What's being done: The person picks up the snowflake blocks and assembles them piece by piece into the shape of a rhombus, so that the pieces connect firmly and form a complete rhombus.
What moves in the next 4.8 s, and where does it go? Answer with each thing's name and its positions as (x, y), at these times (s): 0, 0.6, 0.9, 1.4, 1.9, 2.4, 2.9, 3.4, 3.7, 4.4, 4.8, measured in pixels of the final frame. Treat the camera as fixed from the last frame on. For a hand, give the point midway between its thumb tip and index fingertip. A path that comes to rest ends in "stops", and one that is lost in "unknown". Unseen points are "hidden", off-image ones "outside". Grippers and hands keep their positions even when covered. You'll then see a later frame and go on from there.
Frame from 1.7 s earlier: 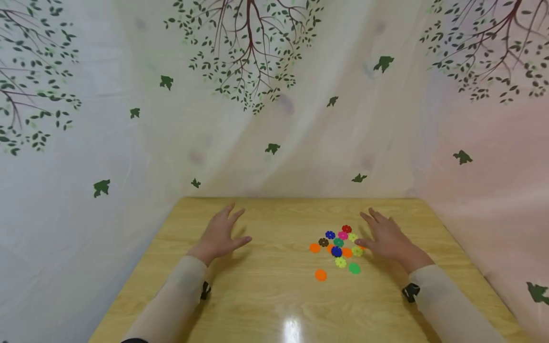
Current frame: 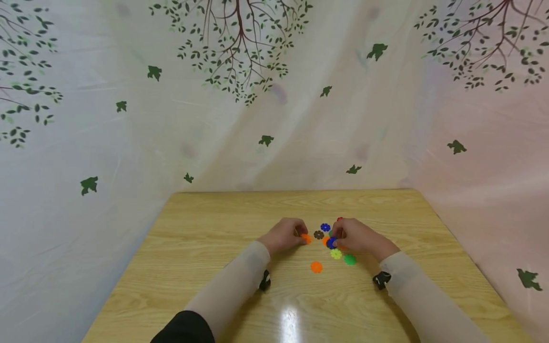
orange snowflake block: (306, 238) (291, 226) (294, 224) (298, 227) (298, 231) (286, 222) (284, 222) (286, 224) (289, 225) (291, 226) (294, 230)
blue snowflake block: (332, 243) (316, 225) (308, 223) (305, 227) (304, 231) (292, 222) (290, 221) (292, 224) (296, 225) (298, 227) (300, 230)
orange snowflake block: (317, 267) (317, 267) (317, 267) (317, 267) (317, 267) (317, 267) (315, 266) (313, 248) (310, 226) (307, 226) (306, 229)
left hand: (308, 238) (291, 226) (295, 225) (298, 228) (299, 231) (287, 224) (284, 223) (286, 225) (290, 227) (292, 228) (295, 230)
right hand: (333, 242) (318, 224) (311, 223) (308, 226) (306, 229) (320, 263) (317, 264) (313, 247) (312, 225) (309, 226) (307, 229)

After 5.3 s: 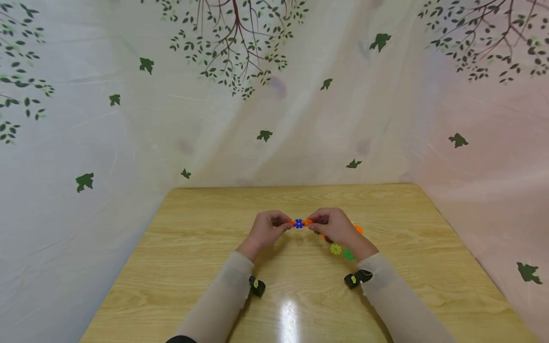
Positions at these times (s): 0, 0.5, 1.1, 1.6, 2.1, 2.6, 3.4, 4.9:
brown snowflake block: (329, 239) (329, 239) (330, 238) (321, 224) (317, 221) (314, 223) (308, 229) (305, 226)
right hand: (309, 224) (324, 228) (329, 236) (325, 223) (320, 221) (316, 223) (311, 226) (323, 228)

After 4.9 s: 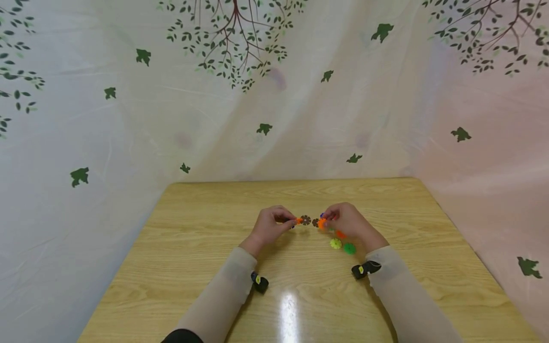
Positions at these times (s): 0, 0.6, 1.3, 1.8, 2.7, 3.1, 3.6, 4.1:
orange snowflake block: (322, 223) (317, 218) (311, 217) (309, 218) (305, 219) stops
right hand: (324, 222) (318, 219) (312, 219) (310, 219) (305, 220) (307, 216) (319, 223) (319, 226)

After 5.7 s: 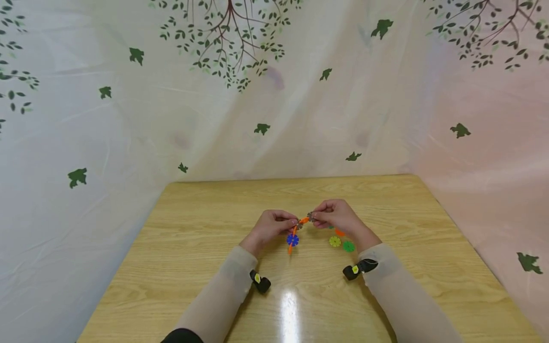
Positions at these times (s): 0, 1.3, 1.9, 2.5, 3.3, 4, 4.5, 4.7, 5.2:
orange snowflake block: (357, 224) (357, 224) (357, 222) (348, 214) (321, 218) (317, 218) stops
right hand: (313, 215) (343, 211) (358, 224) (350, 213) (324, 217) (318, 216) stops

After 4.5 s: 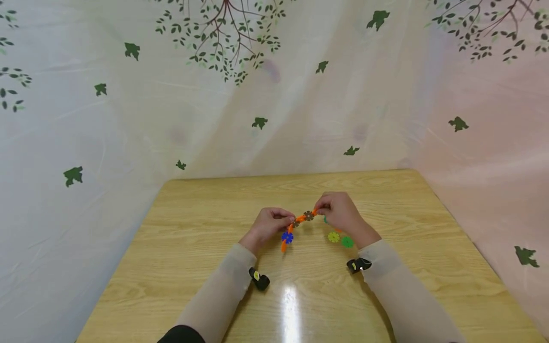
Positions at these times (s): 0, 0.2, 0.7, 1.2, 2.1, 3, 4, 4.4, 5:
orange snowflake block: (284, 247) (283, 246) (281, 245) (282, 244) (282, 245) (283, 246) (283, 247) (287, 245) (320, 274)
blue snowflake block: (287, 237) (286, 237) (285, 236) (285, 235) (286, 236) (286, 236) (286, 237) (289, 236) (315, 263)
orange snowflake block: (290, 229) (289, 228) (288, 227) (288, 226) (289, 227) (290, 228) (289, 228) (292, 227) (310, 253)
brown snowflake block: (295, 222) (294, 223) (293, 222) (292, 220) (293, 221) (295, 222) (294, 222) (296, 221) (305, 244)
orange snowflake block: (301, 218) (300, 219) (299, 218) (298, 217) (299, 217) (301, 218) (301, 219) (302, 216) (308, 236)
brown snowflake block: (308, 215) (307, 217) (306, 215) (306, 213) (307, 214) (309, 215) (308, 216) (309, 213) (310, 229)
orange snowflake block: (340, 227) (340, 227) (340, 227) (340, 227) (336, 220) (324, 209) (322, 212) (321, 207) (314, 217)
right hand: (316, 211) (315, 212) (313, 212) (334, 220) (337, 216) (326, 206) (323, 208) (322, 202) (314, 210)

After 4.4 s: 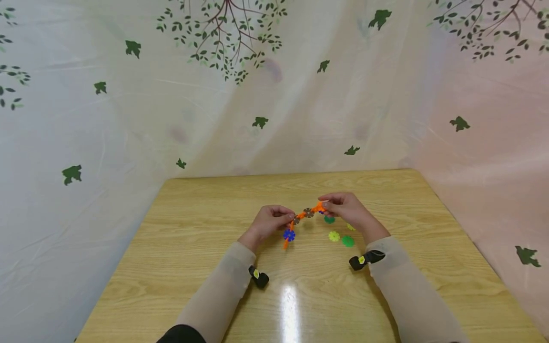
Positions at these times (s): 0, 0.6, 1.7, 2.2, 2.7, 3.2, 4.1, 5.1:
orange snowflake block: (287, 244) (320, 273) (322, 268) (323, 261) (326, 259) (330, 256) (334, 255) (338, 252)
blue snowflake block: (289, 235) (314, 262) (314, 257) (315, 253) (318, 251) (322, 249) (326, 250) (328, 247)
orange snowflake block: (292, 226) (309, 252) (308, 249) (308, 245) (311, 244) (313, 243) (316, 245) (319, 243)
brown snowflake block: (296, 220) (305, 243) (302, 242) (301, 238) (304, 237) (306, 238) (308, 241) (310, 241)
orange snowflake block: (302, 215) (308, 236) (303, 234) (301, 231) (304, 230) stops
brown snowflake block: (309, 212) (309, 228) (304, 226) (302, 223) (303, 222) (303, 222) (304, 224) (301, 227)
orange snowflake block: (316, 210) (311, 221) (304, 218) (301, 215) (301, 215) (300, 216) (300, 218) (297, 220)
orange snowflake block: (321, 207) (314, 216) (304, 211) (301, 209) (300, 208) (299, 209) (297, 212) (294, 215)
dark green snowflake block: (329, 219) hidden (327, 220) (319, 215) (309, 213) (307, 213) (306, 215) (301, 217)
right hand: (322, 202) (314, 210) (329, 220) (323, 216) (311, 215) (308, 216) (306, 218) (302, 219)

